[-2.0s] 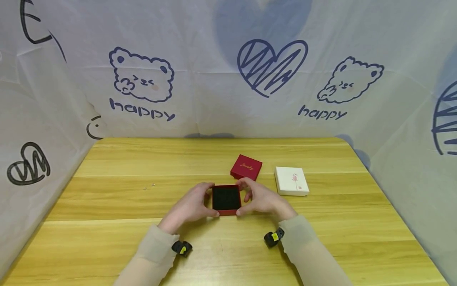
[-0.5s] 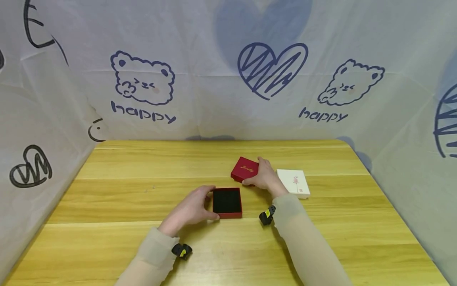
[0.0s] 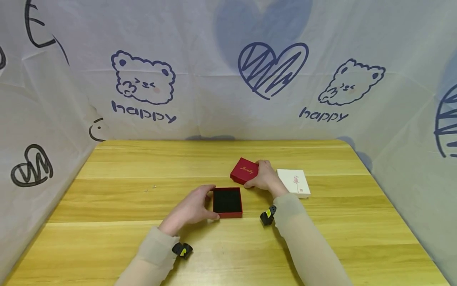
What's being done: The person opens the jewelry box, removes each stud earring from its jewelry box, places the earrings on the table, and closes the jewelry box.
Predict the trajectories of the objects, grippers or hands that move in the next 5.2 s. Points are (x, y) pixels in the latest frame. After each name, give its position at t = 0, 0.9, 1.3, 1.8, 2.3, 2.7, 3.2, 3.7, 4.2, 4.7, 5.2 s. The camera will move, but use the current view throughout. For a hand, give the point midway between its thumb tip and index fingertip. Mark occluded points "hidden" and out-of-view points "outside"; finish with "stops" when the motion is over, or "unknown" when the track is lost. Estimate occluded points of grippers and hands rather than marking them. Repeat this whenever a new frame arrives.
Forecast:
red jewelry box lid with gold lettering: (245, 171) (242, 175) (239, 182) (234, 192) (230, 195) (229, 196) (229, 197) (227, 199) stops
red jewelry box base with black insert: (227, 202) (227, 202) (227, 204) (225, 209) (226, 214) (227, 215) (227, 216) (227, 216) hidden hidden hidden
right hand: (248, 172) (245, 176) (242, 182) (238, 190) (233, 192) (231, 194) (231, 194) (230, 196) stops

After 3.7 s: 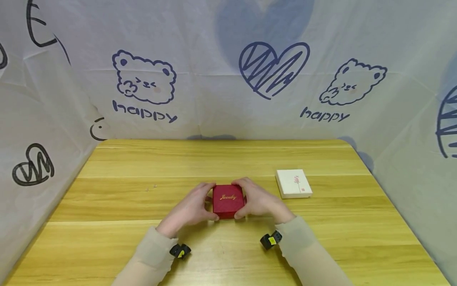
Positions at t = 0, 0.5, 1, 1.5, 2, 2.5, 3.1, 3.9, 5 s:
red jewelry box lid with gold lettering: (228, 199) (228, 199) (227, 201) (228, 201) (228, 201) (228, 201) (225, 199) (198, 188) (182, 180)
left hand: (217, 197) (219, 196) (219, 197) (219, 198) (218, 197) (219, 199) (215, 196) (190, 184) (174, 177)
right hand: (231, 196) (230, 197) (230, 199) (230, 199) (230, 198) (234, 196) (230, 197) (204, 185) (188, 178)

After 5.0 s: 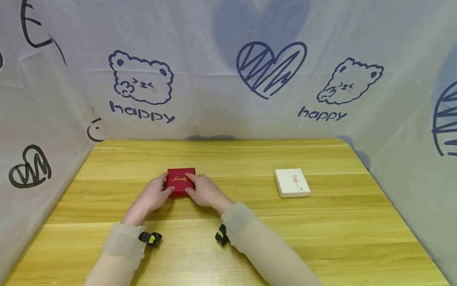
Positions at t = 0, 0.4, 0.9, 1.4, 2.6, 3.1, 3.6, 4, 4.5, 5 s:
left hand: (172, 177) (171, 176) (179, 174) (199, 181) (213, 183) (241, 185) (264, 190) (275, 188) (277, 190) (269, 186)
right hand: (187, 178) (188, 176) (209, 173) (248, 173) (292, 171) (293, 176) (292, 177) (292, 177) (291, 177) (287, 178)

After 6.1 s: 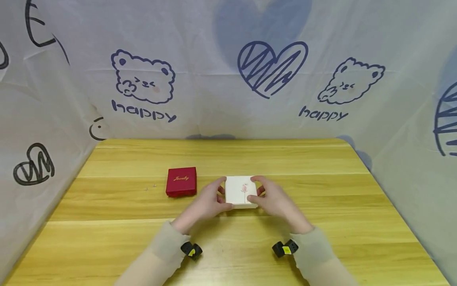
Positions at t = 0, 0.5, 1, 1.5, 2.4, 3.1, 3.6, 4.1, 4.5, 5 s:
white jewelry box lid with pink flower: (241, 191) (229, 198) stops
left hand: (229, 189) (216, 195) (214, 198) (216, 198) (217, 197) (219, 198) stops
right hand: (247, 186) (235, 192) (232, 195) (233, 196) (230, 197) (232, 199) stops

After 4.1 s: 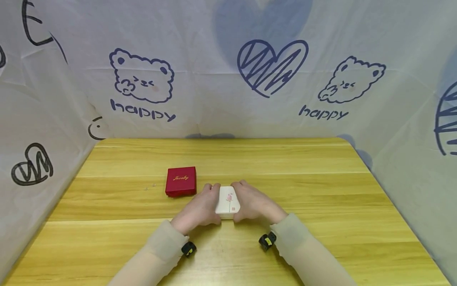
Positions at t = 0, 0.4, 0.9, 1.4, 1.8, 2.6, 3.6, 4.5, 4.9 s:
white jewelry box lid with pink flower: (227, 200) (227, 200) (228, 201) (228, 200) (229, 199) (231, 199) (259, 181) (269, 178) (270, 177)
white jewelry box base with black insert: hidden hidden hidden (228, 217) (228, 217) (230, 218) (230, 205) stops
right hand: (232, 201) (232, 201) (232, 201) (231, 200) (231, 200) (234, 197) (259, 184) (270, 178) (271, 176)

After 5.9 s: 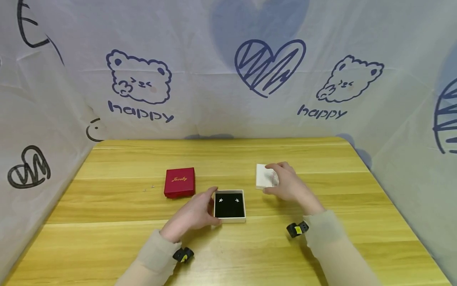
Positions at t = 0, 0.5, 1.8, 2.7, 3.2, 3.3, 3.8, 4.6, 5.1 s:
small silver stud earring: (237, 200) (237, 200) (237, 200) (239, 198) (264, 196) (272, 196) (293, 192) hidden hidden
right hand: (261, 176) (240, 190) (235, 198) (237, 195) (262, 192) (269, 193) (288, 189) (291, 185) (273, 183)

